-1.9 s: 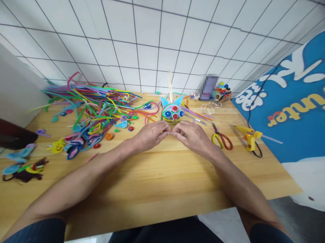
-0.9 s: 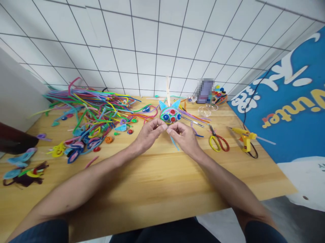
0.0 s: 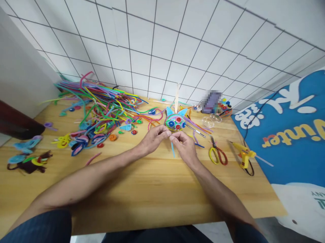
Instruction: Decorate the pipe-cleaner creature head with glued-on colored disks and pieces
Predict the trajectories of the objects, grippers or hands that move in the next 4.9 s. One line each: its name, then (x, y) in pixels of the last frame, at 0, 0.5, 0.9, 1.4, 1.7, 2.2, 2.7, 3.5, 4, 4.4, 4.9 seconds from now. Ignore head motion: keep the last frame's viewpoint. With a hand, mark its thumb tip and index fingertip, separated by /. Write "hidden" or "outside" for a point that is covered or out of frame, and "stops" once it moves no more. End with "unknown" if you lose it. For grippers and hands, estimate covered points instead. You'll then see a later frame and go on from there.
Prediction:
light blue pipe cleaner: (172, 144) (174, 151) (171, 146) (185, 153) (183, 141) (188, 142) (189, 146) (185, 140) (187, 144) (182, 140) (179, 134)
left hand: (172, 133)/(166, 137) (169, 140)/(168, 142) (173, 132)/(170, 135) (183, 138)/(175, 138) (188, 126)/(178, 130) (189, 129)/(181, 132) (189, 136)/(181, 136) (187, 127)/(179, 131) (182, 135)/(176, 136) (182, 126)/(178, 132) (181, 132)/(177, 134)
right hand: (171, 137)/(171, 140) (173, 143)/(174, 145) (172, 136)/(175, 141) (180, 140)/(183, 144) (184, 131)/(183, 135) (185, 132)/(185, 136) (185, 136)/(187, 140) (182, 130)/(183, 135) (184, 137)/(185, 140) (181, 132)/(182, 136) (179, 134)/(180, 138)

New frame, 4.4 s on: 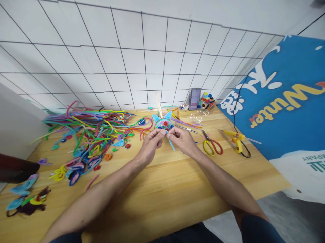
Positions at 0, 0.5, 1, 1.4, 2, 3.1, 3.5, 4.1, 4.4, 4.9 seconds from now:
light blue pipe cleaner: (170, 142) (166, 137) (166, 138) (170, 143) (165, 137) (166, 137) (166, 140) (165, 138) stops
left hand: (165, 130)/(164, 135) (166, 135)/(164, 138) (165, 138)/(163, 139) (164, 133)/(162, 137) (164, 134)/(163, 138) (165, 138)/(165, 140) (164, 140)/(165, 143) (166, 139)/(166, 140) (163, 138)/(164, 140) (164, 135)/(164, 139)

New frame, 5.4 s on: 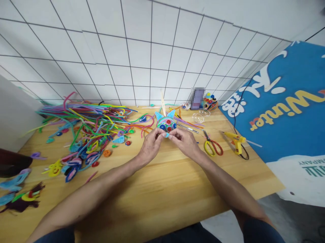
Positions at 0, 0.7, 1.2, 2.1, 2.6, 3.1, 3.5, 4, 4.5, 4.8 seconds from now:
light blue pipe cleaner: (167, 135) (168, 137) (168, 136) (167, 137) (166, 137) (167, 137) (167, 142) (167, 138) (166, 137) (169, 137)
left hand: (165, 133)/(164, 137) (166, 135)/(165, 137) (168, 136)/(166, 138) (168, 135)/(164, 139) (168, 140)/(165, 142) (169, 137)/(164, 141) (168, 139)/(165, 142) (167, 135)/(165, 139) (166, 134)/(164, 137) (167, 136)/(165, 139)

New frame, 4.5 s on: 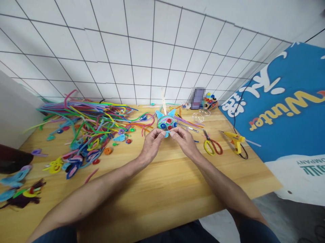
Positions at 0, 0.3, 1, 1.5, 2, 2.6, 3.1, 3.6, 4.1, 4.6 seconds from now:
light blue pipe cleaner: (167, 135) (169, 135) (167, 139) (167, 139) (166, 137) (165, 136) (168, 140) (166, 141) (167, 140) (169, 142)
left hand: (166, 132)/(164, 136) (168, 134)/(166, 138) (167, 136)/(165, 140) (167, 136)/(165, 140) (165, 134)/(164, 138) (164, 133)/(163, 136) (168, 138)/(166, 141) (166, 138)/(165, 141) (167, 138)/(166, 141) (169, 141)/(167, 144)
right hand: (170, 133)/(169, 134) (167, 138)/(171, 140) (169, 139)/(170, 135) (170, 135)/(169, 138) (169, 134)/(168, 133) (166, 138)/(166, 131) (169, 140)/(168, 135) stops

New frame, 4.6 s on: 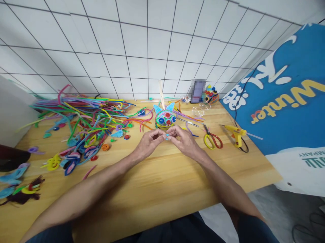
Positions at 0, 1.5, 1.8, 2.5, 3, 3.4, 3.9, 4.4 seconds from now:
light blue pipe cleaner: (168, 137) (167, 138) (168, 140) (162, 142) (165, 143) (163, 139) (164, 141) (165, 143)
yellow hot glue gun: (237, 133) (237, 133) (237, 133) (237, 133) (235, 132) (225, 120) (188, 131) (186, 134)
left hand: (167, 136)/(166, 138) (167, 137)/(163, 140) (168, 139)/(162, 142) (162, 141)/(158, 144) (163, 142)/(163, 145) (161, 139)/(161, 142) (162, 140)/(163, 143) (162, 141)/(163, 144)
right hand: (167, 136)/(167, 135) (170, 233)/(159, 237) unknown

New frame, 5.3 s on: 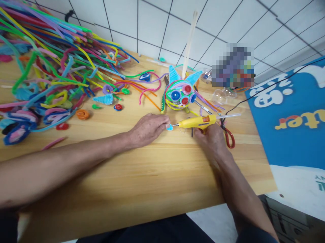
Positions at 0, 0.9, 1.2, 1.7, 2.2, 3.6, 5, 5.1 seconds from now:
yellow hot glue gun: (199, 123) (199, 123) (204, 123) (199, 124) (200, 124) (255, 129) (275, 133) (275, 133)
left hand: (168, 124)/(167, 128) (168, 124)/(166, 128) (168, 124)/(166, 128) (167, 124)/(167, 128) (169, 124)/(167, 128) (169, 120)/(165, 124) (175, 127)/(171, 129) (175, 127)/(171, 130)
right hand: (196, 128)/(196, 127) (196, 129)/(196, 127) (197, 128)/(198, 130) (195, 129)/(195, 127) (195, 130)/(196, 127) (244, 135)/(250, 136) (175, 129)/(171, 135) (175, 129)/(170, 134)

